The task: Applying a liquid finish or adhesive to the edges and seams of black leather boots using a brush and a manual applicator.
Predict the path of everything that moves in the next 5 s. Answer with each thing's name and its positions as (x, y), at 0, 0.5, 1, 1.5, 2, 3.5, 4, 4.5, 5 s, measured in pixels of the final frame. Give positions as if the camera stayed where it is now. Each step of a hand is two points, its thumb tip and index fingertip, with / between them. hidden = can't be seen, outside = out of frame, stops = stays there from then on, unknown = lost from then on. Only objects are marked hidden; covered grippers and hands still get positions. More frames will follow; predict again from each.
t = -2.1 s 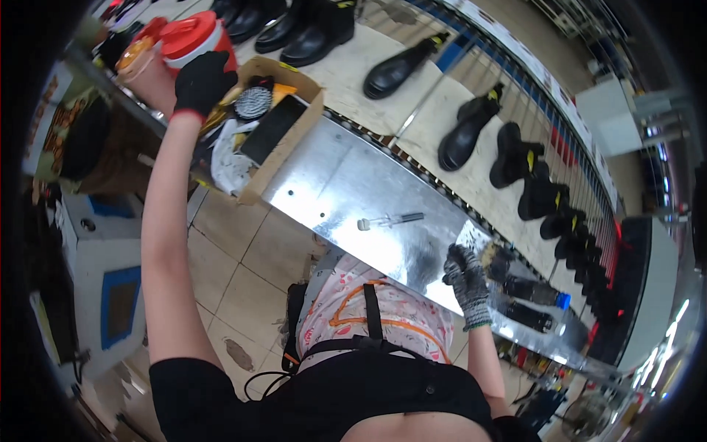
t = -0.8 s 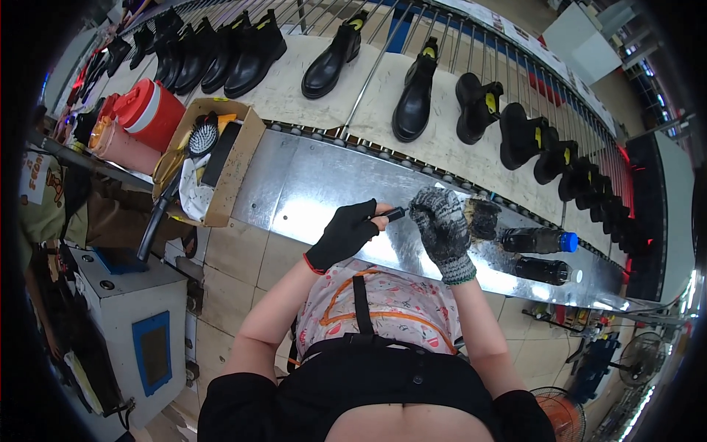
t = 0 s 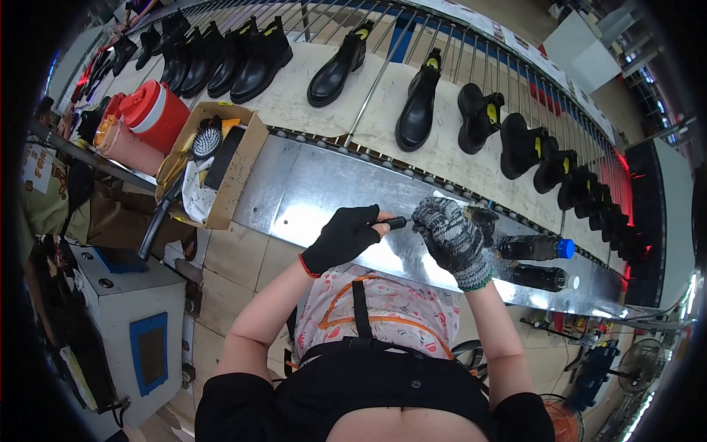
syringe applicator with black liquid: (386, 224) (389, 225) (406, 222) (407, 223) (406, 226) (406, 234) (440, 272) (449, 312) (439, 308)
left hand: (386, 230)/(394, 219) (391, 232)/(394, 220) (399, 231)/(406, 217) (400, 233)/(406, 219) (403, 238)/(405, 224) (398, 243)/(404, 235) (419, 288)/(431, 267) (426, 331)/(428, 311) (435, 318)/(414, 326)
right hand: (423, 227)/(418, 213) (427, 229)/(418, 213) (432, 228)/(429, 220) (435, 232)/(436, 218) (438, 237)/(439, 224) (436, 248)/(437, 218) (452, 291)/(452, 284) (464, 320)/(460, 310) (467, 318)/(467, 305)

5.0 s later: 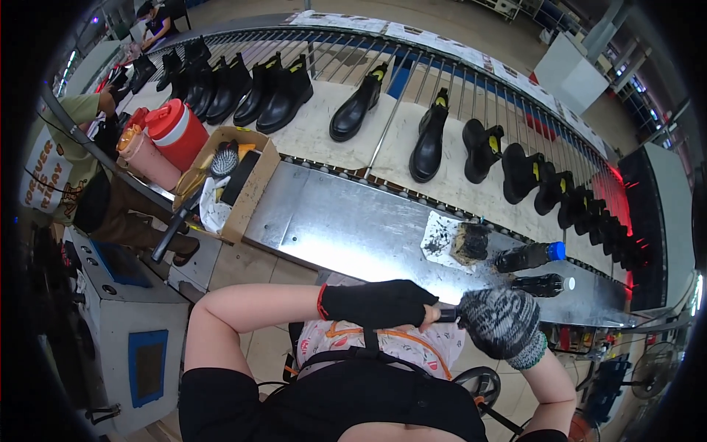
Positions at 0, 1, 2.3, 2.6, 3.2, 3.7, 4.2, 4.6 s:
syringe applicator with black liquid: (443, 315) (422, 235) hidden hidden hidden hidden (431, 212) (455, 276)
left hand: (438, 314)/(418, 326) (398, 232)/(403, 217) (288, 288)/(287, 284) (330, 269)/(323, 263) (349, 250)/(344, 243) (361, 244)/(360, 240) (432, 217)/(440, 215) (453, 283)/(447, 291)
right hand: (471, 319)/(469, 307) (409, 250)/(417, 236) (409, 275)/(412, 263) (467, 350)/(469, 352) (448, 328)/(450, 328) (483, 339)/(487, 335) (451, 239)/(458, 220) (480, 269)/(474, 250)

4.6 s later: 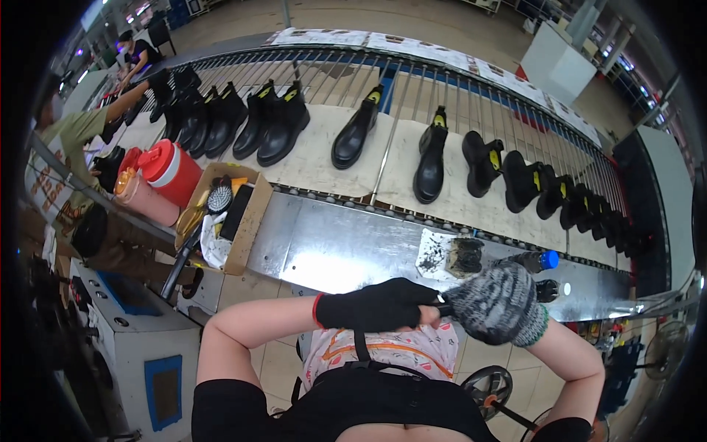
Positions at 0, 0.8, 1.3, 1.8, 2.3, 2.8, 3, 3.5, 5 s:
syringe applicator with black liquid: (440, 306) (408, 198) (422, 213) (458, 210) (469, 257) (447, 187) (451, 192) (449, 214) (493, 232)
left hand: (437, 315)/(434, 319) (407, 204)/(419, 207) (419, 173)/(419, 175) (455, 154)/(452, 160) (484, 200)/(460, 203) (436, 128)/(441, 139) (441, 132)/(442, 142) (440, 150)/(441, 165) (530, 176)/(514, 179)
right hand: (464, 297)/(458, 280) (450, 215)/(462, 179) (417, 226)/(425, 204) (441, 229)/(458, 208) (457, 271)/(444, 259) (442, 214)/(461, 191) (440, 219)/(462, 197) (440, 243)/(449, 221) (480, 253)/(481, 225)

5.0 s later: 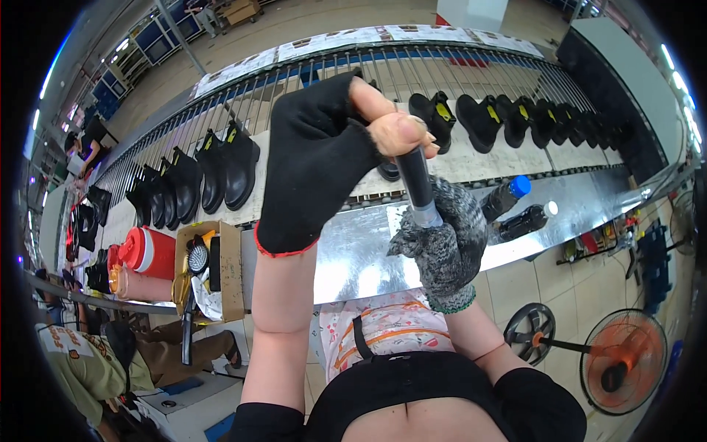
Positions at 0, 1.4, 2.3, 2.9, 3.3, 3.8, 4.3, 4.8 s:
syringe applicator with black liquid: (420, 193) (447, 242) (454, 265) (449, 262) (457, 253) (445, 258) (396, 233) (392, 234)
black leather ankle boot: (384, 155) (384, 155) (380, 152) (335, 243) (332, 247) (301, 235) (289, 229) (294, 227)
left hand: (410, 117)/(402, 129) (387, 176)/(382, 168) (368, 156)/(365, 156) (293, 227)/(300, 212) (291, 184)/(321, 207) (255, 249)/(312, 250) (270, 253)/(328, 259) (270, 254)/(325, 259)
right hand: (425, 218)/(420, 187) (444, 263)/(436, 259) (441, 273)/(440, 271) (445, 274)/(444, 274) (452, 260)/(458, 250) (453, 272)/(451, 265) (433, 264)/(404, 245) (426, 262)/(395, 241)

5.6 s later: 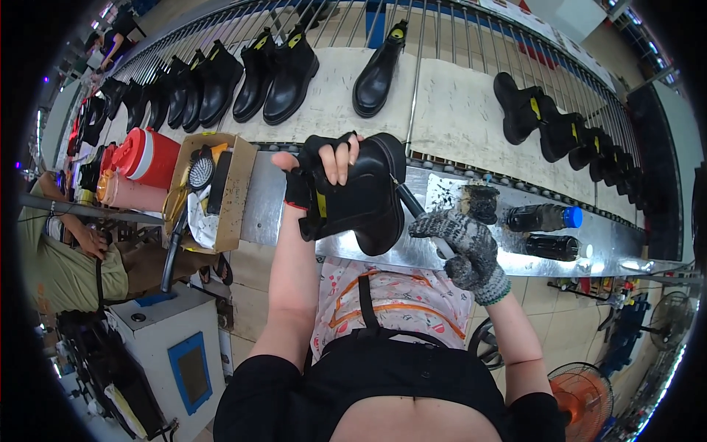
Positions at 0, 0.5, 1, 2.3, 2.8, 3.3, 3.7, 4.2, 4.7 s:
syringe applicator with black liquid: (421, 217) (408, 224) (414, 238) (444, 226) (437, 218) (423, 234) (436, 250) (447, 269) (490, 248)
black leather ankle boot: (362, 197) (341, 184) (335, 178) (359, 180) (385, 207) (383, 211) (380, 211) (387, 205) (376, 202)
left hand: (265, 162)/(328, 185) (251, 139)/(302, 157) (255, 128)/(299, 141) (333, 155)/(302, 138) (371, 230)/(331, 211) (366, 251)/(344, 229) (368, 258)/(357, 243) (382, 242)/(375, 231) (361, 233)/(365, 221)
right hand: (442, 253)/(425, 228) (425, 246)/(408, 231) (426, 252)/(413, 245) (481, 216)/(444, 219) (442, 219)/(434, 217) (431, 242)/(420, 231) (456, 238)/(434, 242) (452, 293)/(447, 278) (503, 264)/(494, 238)

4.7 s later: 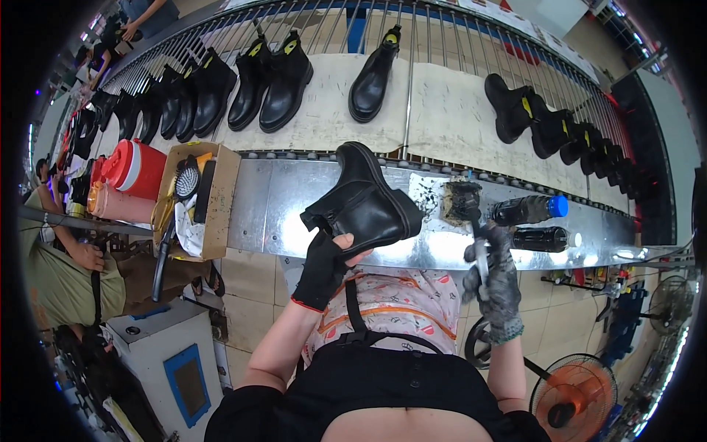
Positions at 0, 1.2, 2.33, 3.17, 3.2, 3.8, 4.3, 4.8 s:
syringe applicator with black liquid: (479, 245) (471, 255) (446, 231) (435, 240) (435, 240) (495, 177) (420, 167) (412, 153)
black leather ankle boot: (362, 204) (303, 208) (371, 215) (373, 218) (373, 218) (377, 214) (352, 206) (350, 188)
left hand: (348, 235)/(352, 224) (271, 208)/(274, 191) (355, 244)/(346, 204) (356, 246)/(348, 207) (356, 246)/(349, 207) (354, 248)/(350, 209) (336, 217)/(316, 169) (373, 220)/(385, 186)
right hand: (493, 261)/(483, 236) (471, 261)/(483, 245) (446, 281)/(451, 241) (439, 317)/(435, 252) (440, 316)/(436, 253) (469, 206)/(466, 181) (388, 232)/(404, 169) (375, 218)/(394, 161)

